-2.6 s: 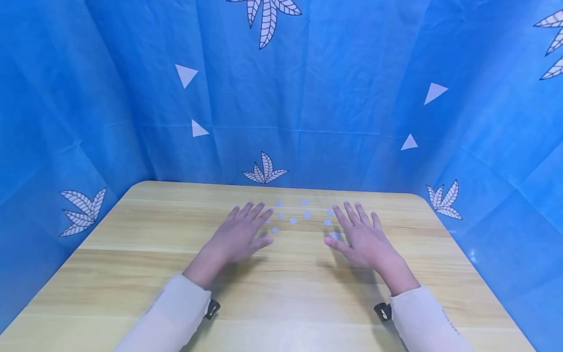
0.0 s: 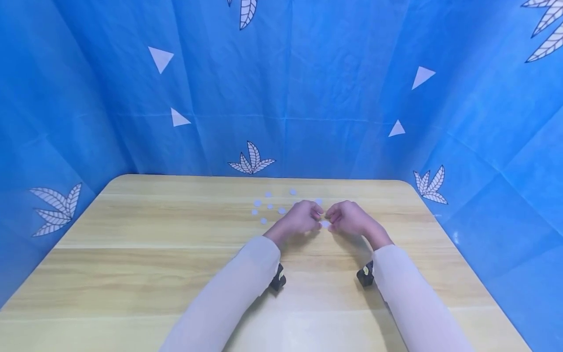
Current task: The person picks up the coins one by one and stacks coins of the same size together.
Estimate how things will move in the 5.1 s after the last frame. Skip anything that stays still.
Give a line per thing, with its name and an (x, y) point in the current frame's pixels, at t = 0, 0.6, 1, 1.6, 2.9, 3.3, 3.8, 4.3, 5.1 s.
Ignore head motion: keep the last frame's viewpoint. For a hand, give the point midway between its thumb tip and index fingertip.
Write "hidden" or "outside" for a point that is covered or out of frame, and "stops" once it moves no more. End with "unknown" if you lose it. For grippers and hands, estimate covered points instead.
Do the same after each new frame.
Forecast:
large silver coin: (325, 224) (325, 224) (325, 223) (325, 224) (320, 228) (318, 231) (316, 235) (312, 239) (310, 241)
left hand: (319, 221) (321, 225) (321, 225) (321, 226) (315, 231) (314, 234) (311, 237) (307, 242) (306, 243)
right hand: (326, 224) (325, 224) (324, 225) (324, 226) (321, 231) (319, 233) (316, 237) (312, 242) (312, 243)

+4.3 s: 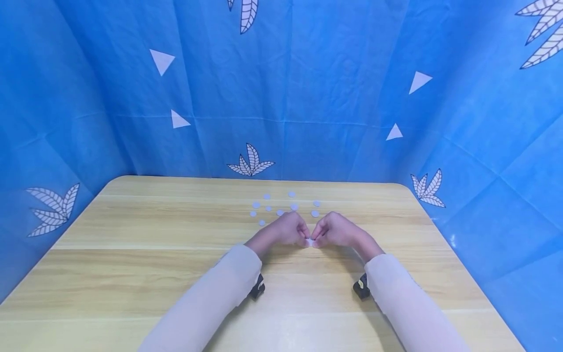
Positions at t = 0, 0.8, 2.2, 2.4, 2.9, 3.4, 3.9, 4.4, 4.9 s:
right hand: (311, 244) (310, 246) (310, 235) (312, 226) (315, 216) (312, 214) (312, 215) (313, 214) (316, 211)

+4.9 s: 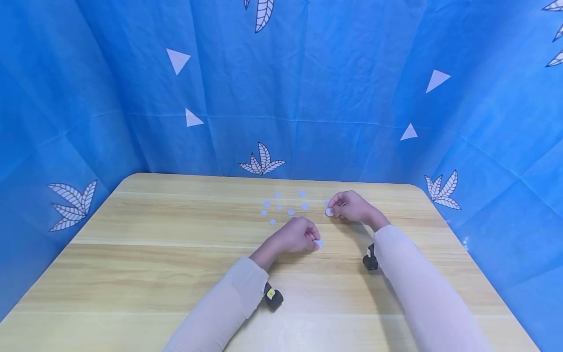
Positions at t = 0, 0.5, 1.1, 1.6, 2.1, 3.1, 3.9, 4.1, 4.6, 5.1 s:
large silver coin: (329, 212) (328, 212) (327, 219) (329, 226) (331, 232) (328, 243) (323, 243) stops
right hand: (328, 211) (327, 210) (326, 217) (326, 223) (329, 230) (327, 243) (324, 242) stops

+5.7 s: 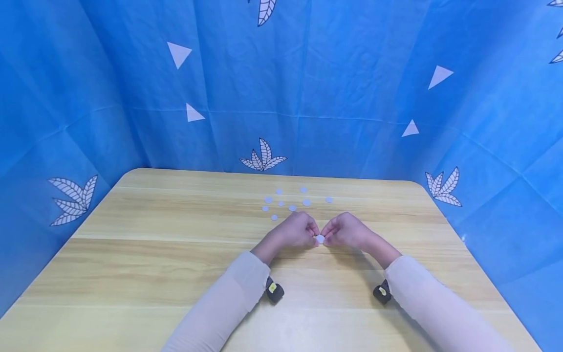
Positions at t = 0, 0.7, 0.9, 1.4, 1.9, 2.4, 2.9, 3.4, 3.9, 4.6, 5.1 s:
left hand: (315, 242) (316, 243) (316, 242) (316, 242) (316, 242) (316, 242) (316, 237) (311, 223) (295, 209) (264, 195) (266, 200)

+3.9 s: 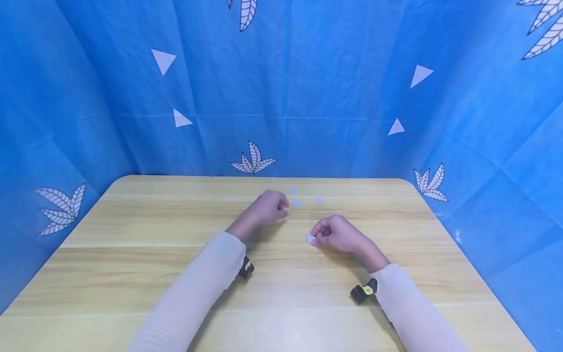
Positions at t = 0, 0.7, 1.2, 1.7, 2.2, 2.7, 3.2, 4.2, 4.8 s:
large silver coin: (258, 201) (258, 201) (259, 202) (259, 202) (258, 200) (259, 193) (258, 190) (258, 197) (266, 204)
left hand: (284, 210) (254, 197) (256, 202) (256, 203) (254, 201) (255, 192) (253, 189) (255, 196) (262, 202)

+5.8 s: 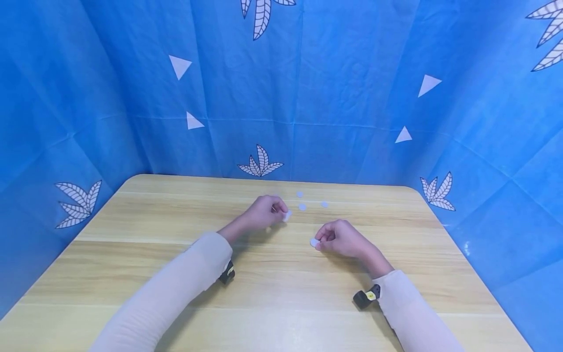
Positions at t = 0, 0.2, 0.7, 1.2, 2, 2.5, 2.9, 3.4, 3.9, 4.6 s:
large silver coin: (286, 217) (289, 221) (294, 229) (300, 234) (312, 240) stops
left hand: (282, 216) (284, 219) (289, 227) (297, 232) (307, 239) (308, 240) (307, 239) (304, 243) stops

